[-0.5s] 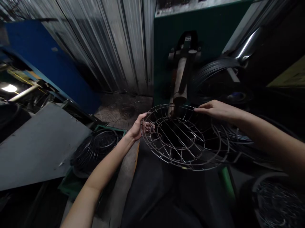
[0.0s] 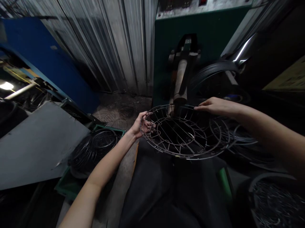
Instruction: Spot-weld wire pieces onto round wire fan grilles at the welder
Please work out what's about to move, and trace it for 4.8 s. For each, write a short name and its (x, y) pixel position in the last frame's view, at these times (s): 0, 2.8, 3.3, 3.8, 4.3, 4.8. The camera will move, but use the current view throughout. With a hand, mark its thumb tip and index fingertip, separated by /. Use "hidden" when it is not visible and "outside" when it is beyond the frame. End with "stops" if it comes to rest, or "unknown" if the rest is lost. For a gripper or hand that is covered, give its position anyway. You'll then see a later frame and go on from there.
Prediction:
round wire basket grille with handle: (185, 132) (199, 122) (205, 124) (181, 139) (177, 140) (177, 140)
left hand: (147, 111)/(154, 112) (152, 111)/(159, 120) (156, 102)/(159, 112) (154, 109)/(157, 107) (155, 107)/(159, 103) (156, 107)/(159, 103)
right hand: (193, 107)/(195, 111) (201, 117)/(208, 123) (201, 112)/(206, 116) unknown

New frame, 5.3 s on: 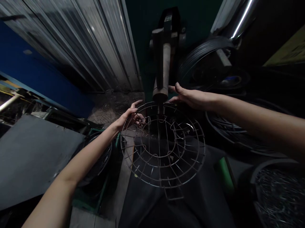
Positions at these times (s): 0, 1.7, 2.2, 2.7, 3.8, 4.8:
round wire basket grille with handle: (163, 145) (166, 140) (165, 141) (177, 144) (160, 163) (158, 161)
left hand: (138, 109)/(143, 101) (137, 108)/(143, 103) (136, 109)/(143, 103) (138, 117)/(144, 110) (161, 174)/(146, 144) (132, 130)/(137, 131)
right hand: (175, 82)/(168, 87) (170, 94)/(165, 89) (185, 92)/(184, 82) unknown

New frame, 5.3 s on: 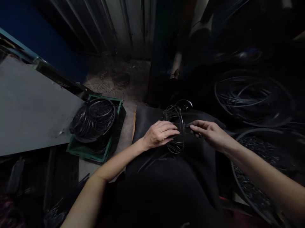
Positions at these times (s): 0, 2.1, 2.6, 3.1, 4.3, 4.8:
large plain wire ring: hidden hidden hidden hidden (201, 120) (175, 126)
right hand: (189, 127)/(188, 129) (239, 115)/(234, 121) (299, 145)/(261, 135) (202, 124)/(197, 124) (218, 91)/(211, 88) (191, 109)/(187, 107)

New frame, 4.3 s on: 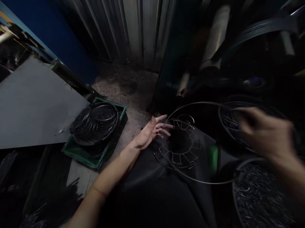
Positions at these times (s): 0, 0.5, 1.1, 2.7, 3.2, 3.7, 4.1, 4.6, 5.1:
large plain wire ring: (205, 142) (177, 144) (177, 140) (176, 146) stops
wire ring with parallel crossbars: hidden hidden hidden hidden hidden (120, 110) (188, 153) (182, 144) (179, 145)
left hand: (156, 116)/(167, 116) (153, 127)/(157, 122) (154, 127)/(156, 123) (152, 130)/(154, 125) (104, 121)/(107, 122) (117, 105)/(114, 103) (178, 181)/(177, 174) (165, 128)/(168, 121) (166, 129)/(168, 123)
right hand: (225, 117)/(217, 111) (194, 127)/(190, 124) (197, 132)/(195, 128) unknown

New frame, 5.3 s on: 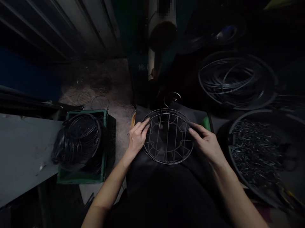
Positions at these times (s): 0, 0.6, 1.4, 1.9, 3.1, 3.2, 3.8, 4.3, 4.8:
round zigzag wire frame: (168, 136) (166, 137) (167, 128) (166, 123) (162, 118) (165, 117) (170, 123) (175, 124) (165, 111)
large plain wire ring: (168, 136) (166, 136) (166, 130) (166, 125) (161, 120) (164, 120) (171, 126) (175, 127) (166, 113)
wire ring with parallel crossbars: (168, 137) (167, 138) (170, 137) (167, 128) (164, 124) (167, 124) (170, 130) (176, 131) (166, 116)
small wire piece: hidden hidden hidden hidden hidden hidden hidden (196, 137) (165, 114)
left hand: (148, 125)/(149, 118) (147, 126)/(147, 120) (142, 131)/(143, 122) (158, 137)/(152, 115) (160, 123)/(154, 104) (160, 121)/(155, 103) (164, 130)/(161, 111) (160, 128)/(163, 113) (159, 118)/(158, 105)
right hand: (189, 128)/(186, 122) (188, 132)/(187, 118) (201, 133)/(194, 130) (182, 130)/(169, 127) (197, 121)/(194, 116) (238, 130)/(238, 129) unknown

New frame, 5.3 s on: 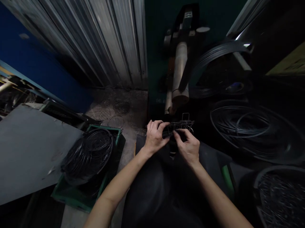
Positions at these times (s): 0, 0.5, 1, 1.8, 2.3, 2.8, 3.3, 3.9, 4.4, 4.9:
round zigzag wire frame: (176, 128) (176, 123) (176, 121) (177, 119) (177, 129) (180, 155) (178, 151) (184, 153) (187, 153) (185, 141)
large plain wire ring: (176, 129) (176, 124) (176, 122) (177, 120) (177, 131) (179, 157) (178, 154) (184, 156) (187, 155) (185, 143)
wire ring with parallel crossbars: (176, 130) (176, 126) (176, 123) (176, 122) (176, 132) (180, 161) (177, 157) (183, 159) (186, 158) (185, 145)
small wire piece: (174, 130) (173, 126) (172, 124) (173, 122) hidden hidden hidden hidden hidden hidden
left hand: (167, 135)/(168, 123) (166, 132)/(167, 120) (166, 128)/(167, 117) (165, 127)/(166, 116) (166, 134)/(168, 123) (168, 164)/(163, 132) (162, 155)/(158, 133) (170, 155)/(175, 138) (170, 153)/(179, 139) (167, 146)/(177, 132)
right hand: (175, 132)/(174, 132) (173, 129)/(173, 128) (173, 125)/(173, 125) (173, 125)/(172, 124) (185, 138)/(185, 136) (200, 167)/(196, 162) (215, 169)/(215, 162) (263, 202)/(282, 220) (291, 207)/(286, 207) (194, 150)/(194, 152)

